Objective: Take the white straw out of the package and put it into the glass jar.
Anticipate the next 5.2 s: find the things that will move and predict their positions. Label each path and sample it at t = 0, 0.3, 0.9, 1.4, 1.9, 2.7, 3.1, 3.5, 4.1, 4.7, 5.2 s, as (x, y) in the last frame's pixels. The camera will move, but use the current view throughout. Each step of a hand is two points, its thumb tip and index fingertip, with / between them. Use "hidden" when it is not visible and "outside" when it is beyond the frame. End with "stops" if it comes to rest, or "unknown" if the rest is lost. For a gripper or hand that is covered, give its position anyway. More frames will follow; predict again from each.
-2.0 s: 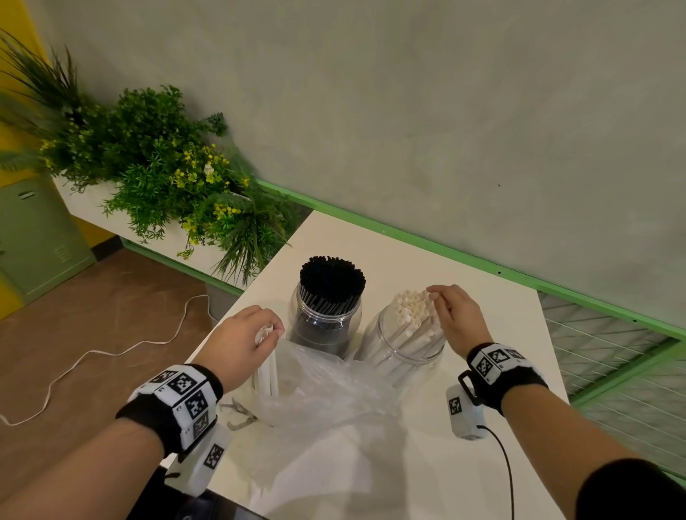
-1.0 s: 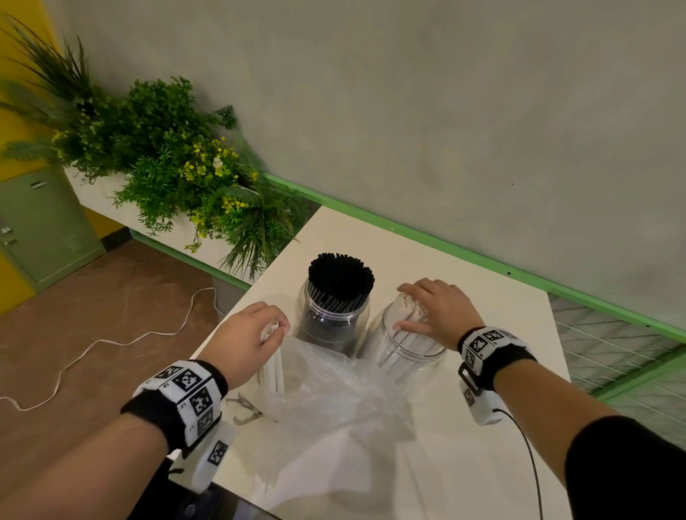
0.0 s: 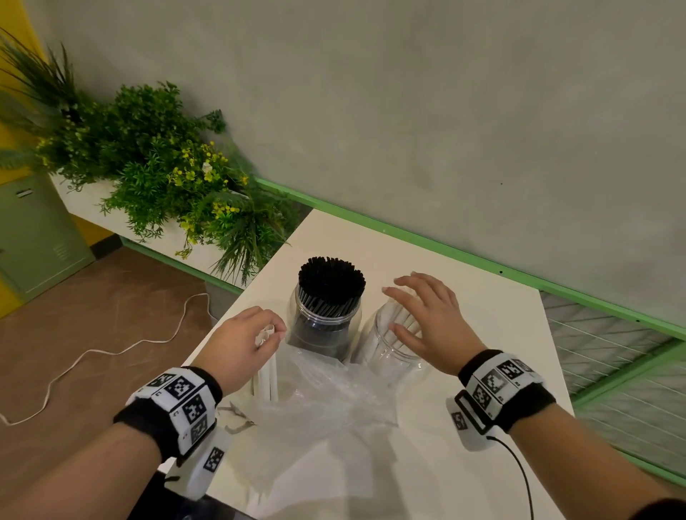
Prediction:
bunch of white wrapped straws: (266, 370) (265, 363) (258, 354) (290, 353) (447, 282) (411, 313) (402, 317) hidden hidden hidden hidden
bunch of white wrapped straws: hidden hidden (223, 354) (237, 362) (274, 375) (280, 383) stops
left hand: (285, 336)/(284, 337) (278, 353)/(272, 303) (240, 361)/(245, 344) (247, 331)/(252, 338) (286, 345)/(295, 350) stops
right hand: (392, 322)/(385, 292) (287, 359)/(295, 307) (232, 366)/(243, 349) (296, 326)/(302, 316) (472, 242)/(497, 229) (428, 288)/(443, 271) (416, 285)/(434, 243) (424, 286)/(414, 272) (391, 321)/(387, 287) (397, 289)/(396, 292) (434, 340)/(451, 289)

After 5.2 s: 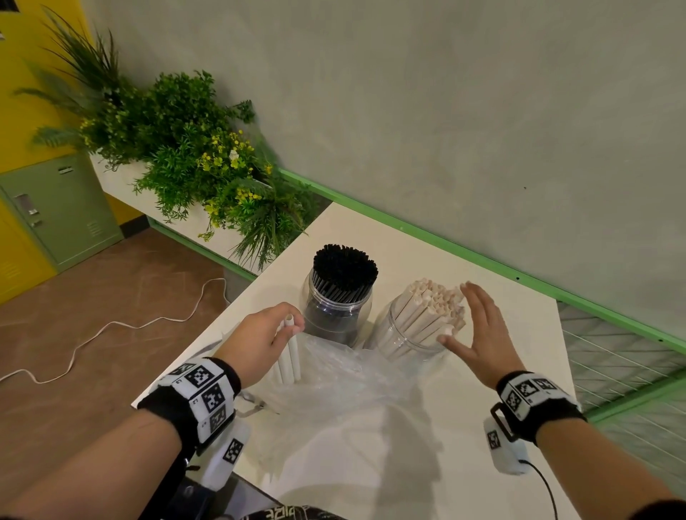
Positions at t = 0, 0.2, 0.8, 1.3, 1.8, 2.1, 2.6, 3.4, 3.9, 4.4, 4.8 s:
bunch of white wrapped straws: (287, 357) (288, 356) (287, 355) (280, 358) (263, 355) (271, 350) (336, 334) (476, 291) (493, 285) (503, 285) (498, 275)
clear plastic straw package: (332, 383) (332, 383) (332, 383) (332, 383) (332, 383) (332, 383) (300, 373) (372, 388) stops
left hand: (298, 323)/(301, 327) (297, 324)/(301, 329) (295, 325)/(300, 330) (286, 334)/(289, 327) (268, 328)/(276, 329) (282, 332)/(290, 332) (264, 368)/(262, 344) (394, 349)/(397, 328) (397, 347)/(407, 321) (395, 353)/(408, 320) (391, 354)/(406, 321)
right hand: (440, 333)/(463, 285) (422, 330)/(444, 273) (412, 293)/(428, 267) (315, 380)/(318, 340) (268, 389)/(295, 335) (241, 373)/(272, 337) (321, 320)/(327, 321) (462, 263)/(465, 271) (490, 252)/(495, 262) (504, 255)/(504, 260) (493, 246)/(497, 248)

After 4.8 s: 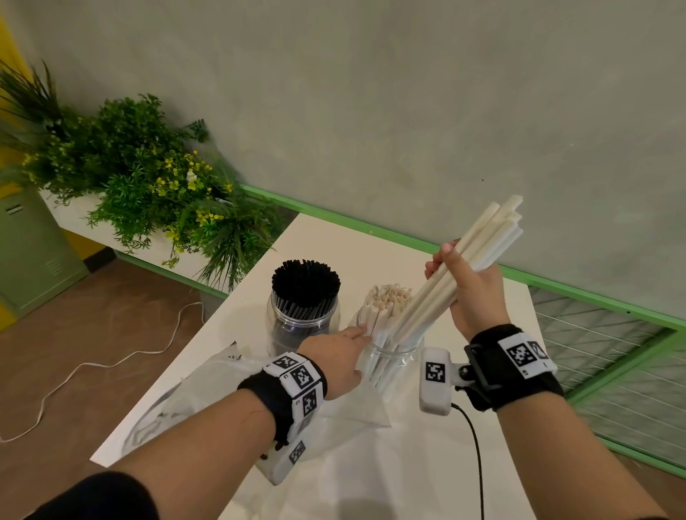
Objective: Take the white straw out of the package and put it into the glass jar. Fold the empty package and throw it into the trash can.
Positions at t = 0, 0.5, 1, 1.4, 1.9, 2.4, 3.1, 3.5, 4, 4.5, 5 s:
bunch of white wrapped straws: (452, 276) (430, 277) (405, 314) (402, 320) (398, 312) hidden hidden hidden hidden hidden hidden
clear plastic straw package: (338, 413) (338, 413) (338, 413) (338, 413) (338, 413) (338, 413) (338, 413) (338, 413) (278, 411) (286, 402) (283, 381)
left hand: (360, 368)/(372, 330) (361, 367)/(373, 330) (362, 349)/(367, 321) (409, 338)/(369, 290) (404, 325)/(376, 282) (377, 314)/(383, 282) (332, 344)/(340, 317) (294, 354)/(302, 328) (205, 400)/(198, 376) (193, 378)/(186, 381) (257, 344)/(236, 343)
right hand: (443, 246)/(448, 248) (415, 253)/(419, 254) (410, 308)/(433, 280) (391, 343)/(409, 309) (382, 335)/(415, 289) (386, 339)/(416, 290) (362, 309)/(366, 290) (364, 296)/(366, 273) (353, 431)/(353, 396) (398, 386)/(384, 382) (303, 428)/(325, 338)

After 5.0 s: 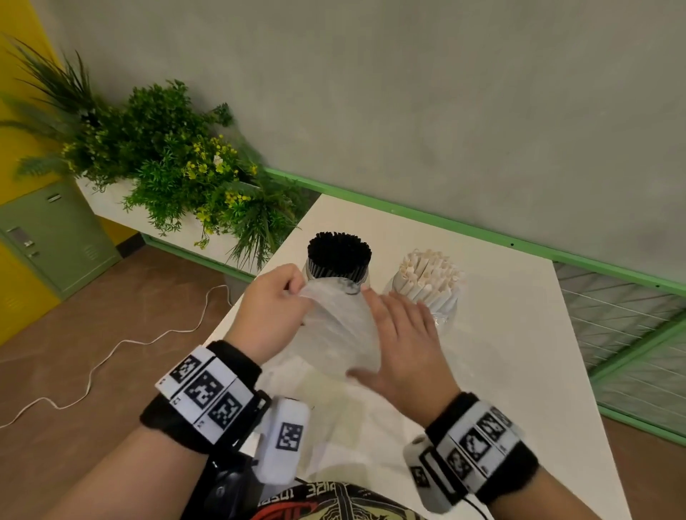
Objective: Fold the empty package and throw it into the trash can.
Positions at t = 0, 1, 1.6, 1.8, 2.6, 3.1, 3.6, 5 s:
clear plastic straw package: (334, 327) (336, 307) (343, 308) (348, 303) (354, 310) (338, 271) (337, 275) (360, 282)
left hand: (306, 299)/(290, 295) (264, 269)/(261, 267) (276, 241)/(282, 230) (286, 242)/(288, 230) (270, 243)/(273, 249) (174, 187)/(197, 177) (218, 232)/(230, 240) (291, 282)/(274, 256)
right hand: (347, 376)/(365, 297) (427, 310)/(426, 306) (419, 246)/(413, 247) (428, 239)/(421, 241) (446, 248)/(444, 253) (429, 278)/(441, 244) (453, 287)/(449, 304) (444, 302)/(465, 262)

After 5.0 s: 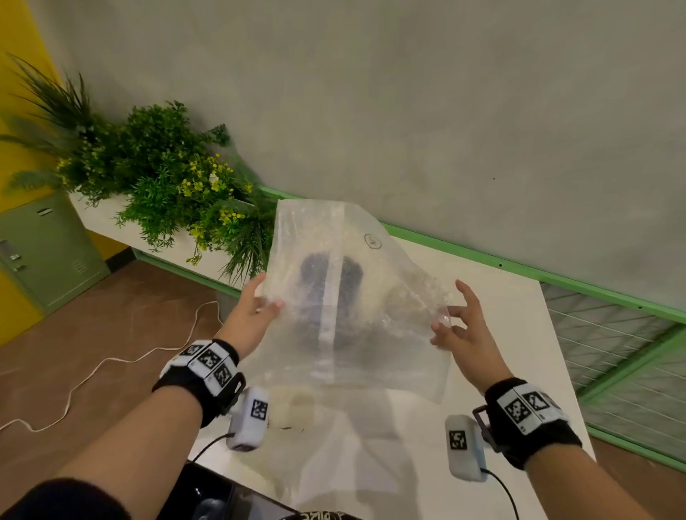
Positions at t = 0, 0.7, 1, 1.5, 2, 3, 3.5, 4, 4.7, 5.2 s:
clear plastic straw package: (352, 302) (344, 280) (318, 314) (337, 312) (328, 307) (251, 331) (158, 369) (180, 465) outside outside
left hand: (284, 302)/(267, 275) (289, 299)/(287, 262) (266, 259)/(283, 248) (312, 290)/(348, 279) (348, 320)/(336, 255) (248, 310)/(267, 325) (159, 336)/(169, 338) unknown
right hand: (434, 323)/(454, 283) (400, 287)/(412, 284) (373, 311)/(375, 286) (286, 384)/(355, 267) (327, 344)/(341, 319) (224, 319)/(248, 302) (152, 358)/(164, 348) unknown

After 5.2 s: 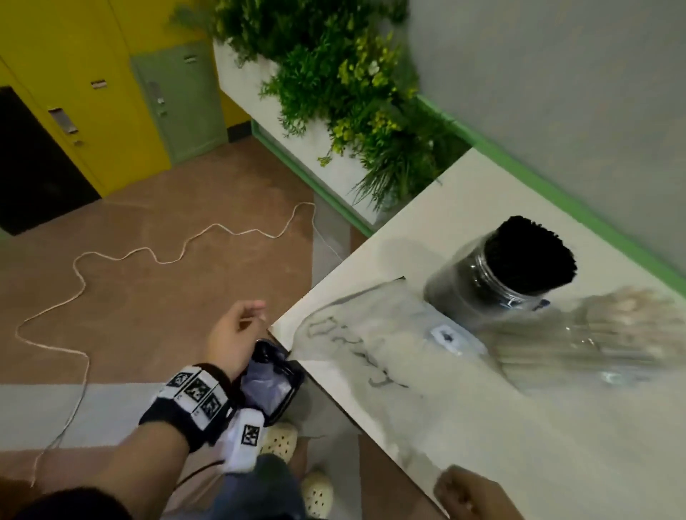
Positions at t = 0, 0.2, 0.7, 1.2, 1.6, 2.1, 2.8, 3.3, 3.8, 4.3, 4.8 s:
frosted Dazy zip bag: (397, 365) (397, 365) (378, 353) (380, 389) (379, 390) (374, 409) (386, 378) (374, 376) (401, 370) (383, 362) (419, 324)

